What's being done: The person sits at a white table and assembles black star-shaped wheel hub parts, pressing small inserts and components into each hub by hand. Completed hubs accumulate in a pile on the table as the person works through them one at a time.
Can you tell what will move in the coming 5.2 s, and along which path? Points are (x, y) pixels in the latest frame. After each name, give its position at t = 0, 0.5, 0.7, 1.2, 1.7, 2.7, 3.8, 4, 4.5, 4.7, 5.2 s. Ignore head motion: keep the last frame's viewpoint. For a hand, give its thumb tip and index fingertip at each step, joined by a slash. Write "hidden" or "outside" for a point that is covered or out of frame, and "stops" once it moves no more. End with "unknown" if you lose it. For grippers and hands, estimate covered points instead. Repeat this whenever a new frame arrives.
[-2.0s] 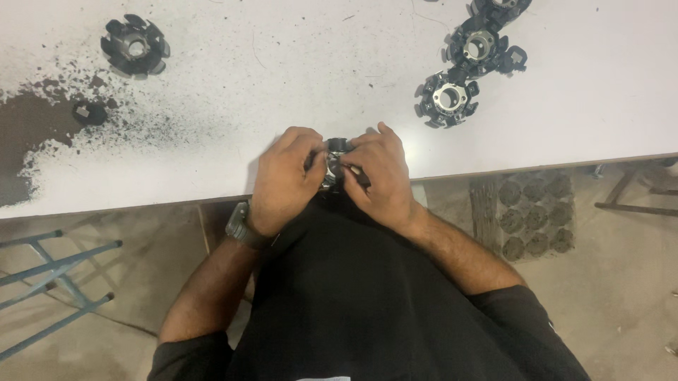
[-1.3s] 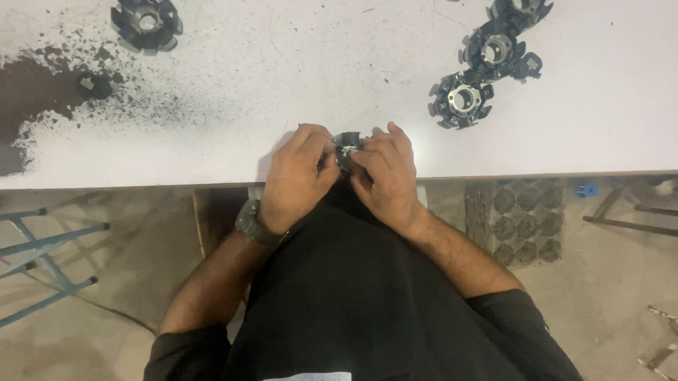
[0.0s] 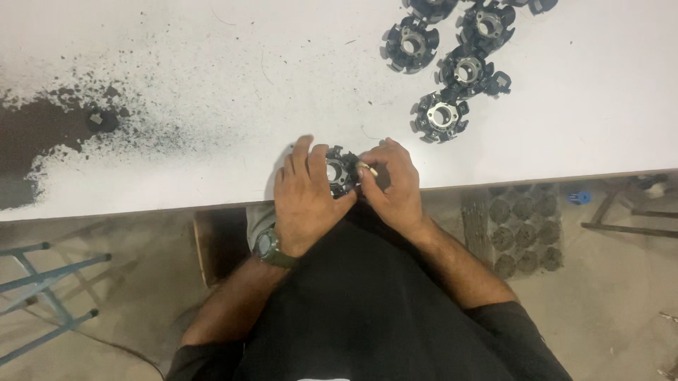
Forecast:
black star-shaped hub with metal center: (335, 171) (340, 168) (339, 166) (336, 167) (329, 166) (331, 172) (336, 175) (335, 175) (337, 174) (339, 172) (384, 85)
small thin hand tool: (369, 169) (364, 173) (362, 180) (359, 179) (362, 179) (363, 171) (357, 180) (356, 182) (356, 183) (367, 168) (395, 126)
left hand: (351, 187)/(325, 146) (331, 170)/(329, 159) (333, 174)/(332, 163) (337, 172)/(335, 166) (334, 168)/(331, 164) (324, 165)/(317, 156) (323, 172)/(322, 162) (323, 173)/(322, 163) (324, 174)/(325, 159) (324, 175)/(325, 161) (189, 73)/(167, 25)
right hand: (363, 170)/(366, 159) (357, 171)/(360, 161) (354, 180)/(356, 167) (350, 177)/(353, 167) (353, 177)/(355, 166) (353, 169)/(355, 161) (348, 180)/(348, 167) (347, 181)/(346, 170) (347, 179)/(345, 171) (350, 180)/(346, 172) (389, 125)/(394, 119)

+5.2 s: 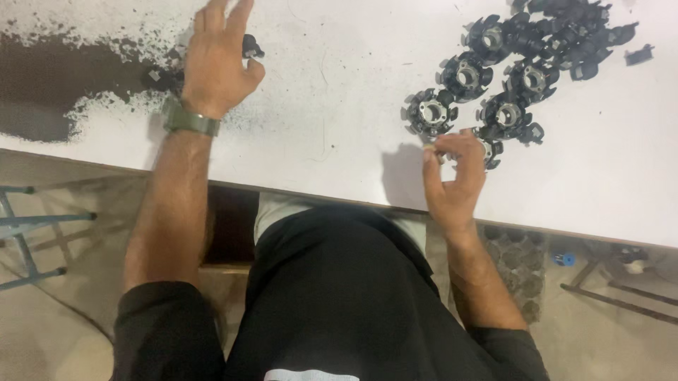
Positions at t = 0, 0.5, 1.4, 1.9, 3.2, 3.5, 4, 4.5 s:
small thin hand tool: (436, 153) (384, 169) (378, 173) (372, 209) (374, 217) (375, 198) (378, 166) (370, 174)
small black plastic bobbin: (250, 47) (353, 172) (364, 185) (365, 186) (362, 183) (363, 182) (362, 180) (362, 192)
left hand: (250, 59)/(245, 10) (350, 184)/(357, 167) (349, 197)/(348, 188) (352, 197)/(352, 189) (351, 194)/(352, 190) (350, 192)/(352, 188) (351, 192)/(349, 170) (350, 192)/(352, 186)
right hand: (430, 152)/(437, 147) (387, 193)/(384, 180) (359, 197)/(376, 181) (370, 213)/(378, 201) (367, 208)/(370, 205) (369, 202)/(369, 199) (368, 198)/(376, 175) (358, 205)/(367, 185)

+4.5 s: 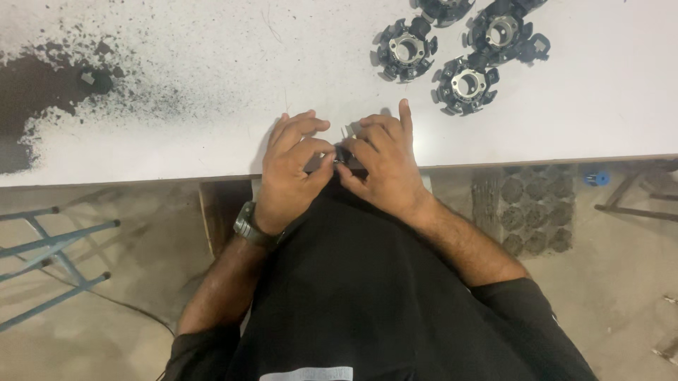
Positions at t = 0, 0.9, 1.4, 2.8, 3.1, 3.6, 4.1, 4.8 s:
small thin hand tool: (349, 133) (353, 133) (362, 177) (382, 125) (366, 133) (366, 136) (364, 172) (363, 174)
small black plastic bobbin: (342, 155) (343, 156) (349, 153) (414, 97) stops
small black plastic bobbin: hidden (93, 26) (93, 26) (274, 116) (343, 147) stops
left hand: (328, 158)/(327, 152) (326, 161)/(321, 155) (335, 160)/(329, 157) (278, 119)/(270, 111) (355, 153)/(341, 134) (331, 157)/(332, 146) (335, 159)/(333, 152) (340, 160)/(337, 155)
right hand: (342, 169)/(346, 146) (346, 170)/(349, 145) (358, 178)/(358, 166) (393, 142)/(380, 132) (368, 169)/(361, 143) (347, 162)/(358, 143) (358, 168)/(360, 156) (355, 169)/(354, 160)

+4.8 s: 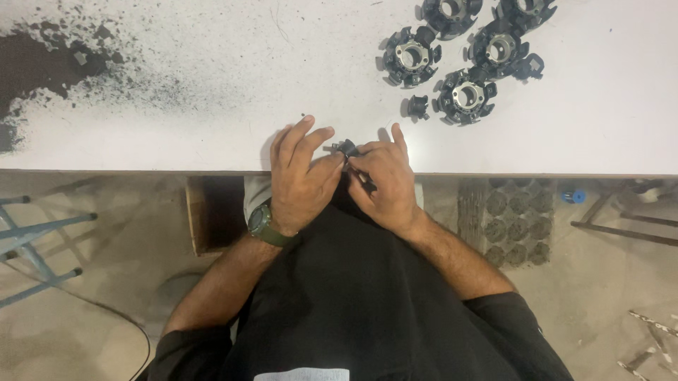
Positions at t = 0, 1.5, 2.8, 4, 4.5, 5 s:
small thin hand tool: (362, 178) (361, 129) (365, 156) (363, 144) (356, 135) (357, 138)
small black plastic bobbin: (345, 150) (344, 149) (347, 156) (400, 99) stops
small black plastic bobbin: (88, 61) (88, 61) (88, 61) (116, 57) (341, 151) (344, 155)
left hand: (340, 163)/(338, 158) (327, 155)/(327, 146) (336, 167)/(326, 166) (147, 58)/(124, 54) (341, 163)/(329, 146) (340, 167)/(346, 146)
right hand: (354, 172)/(355, 163) (350, 168)/(357, 139) (358, 174)/(359, 164) (375, 156)/(365, 150) (347, 166)/(351, 142) (346, 167)/(353, 150)

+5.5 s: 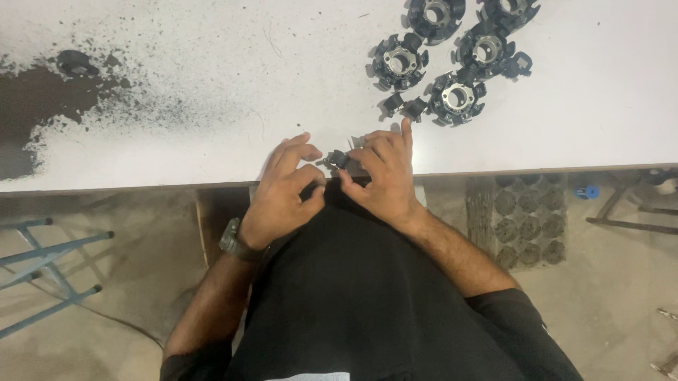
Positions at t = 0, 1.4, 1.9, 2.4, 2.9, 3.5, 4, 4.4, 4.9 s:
small thin hand tool: (355, 143) (354, 182) (353, 181) (353, 183) (353, 162) (352, 136) (346, 144) (343, 146) (353, 189)
left hand: (320, 188)/(318, 184) (327, 169)/(325, 161) (326, 171)/(326, 170) (324, 170)/(323, 164) (325, 171)/(326, 164) (319, 164)/(316, 156) (313, 173)/(312, 167) (317, 166)/(314, 159) (324, 172)/(317, 171)
right hand: (343, 173)/(351, 155) (348, 180)/(349, 168) (345, 178)/(344, 168) (347, 178)/(345, 169) (344, 174)/(340, 173) (336, 169)/(340, 144) (334, 176)/(339, 154) (338, 181)/(341, 157) (346, 189)/(347, 178)

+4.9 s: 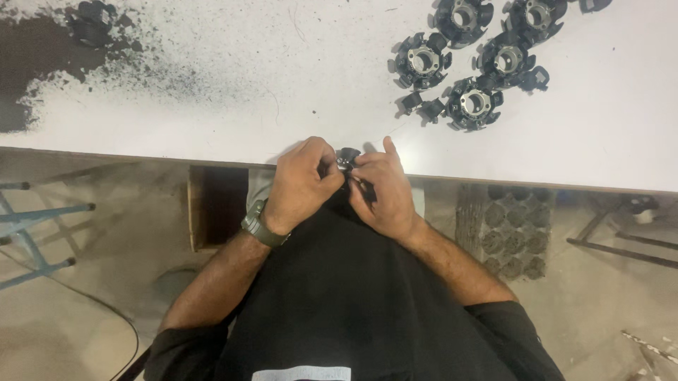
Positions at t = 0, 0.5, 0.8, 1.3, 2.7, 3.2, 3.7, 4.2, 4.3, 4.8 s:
small thin hand tool: (361, 185) (368, 180) (378, 169) (368, 110) (356, 124) (361, 129) (358, 169) (358, 172) (357, 172) (351, 172)
small black plastic bobbin: (347, 159) (353, 152) (364, 145) (373, 10) stops
small black plastic bobbin: (93, 14) (93, 14) (93, 14) (93, 14) (338, 150) stops
left hand: (334, 165)/(327, 162) (342, 164)/(332, 160) (355, 158)/(345, 155) (84, 113)/(75, 111) (311, 158)/(327, 123) (327, 158)/(329, 149) (332, 159)/(330, 154) (337, 158)/(337, 156) (337, 156)/(335, 153) (330, 156)/(332, 152)
right hand: (353, 184)/(357, 173) (360, 172)/(358, 166) (371, 165)/(370, 155) (383, 119)/(373, 104) (343, 158)/(354, 136) (345, 162)/(357, 141) (353, 169)/(354, 155) (352, 169)/(352, 158) (351, 170)/(352, 159) (350, 173)/(351, 166)

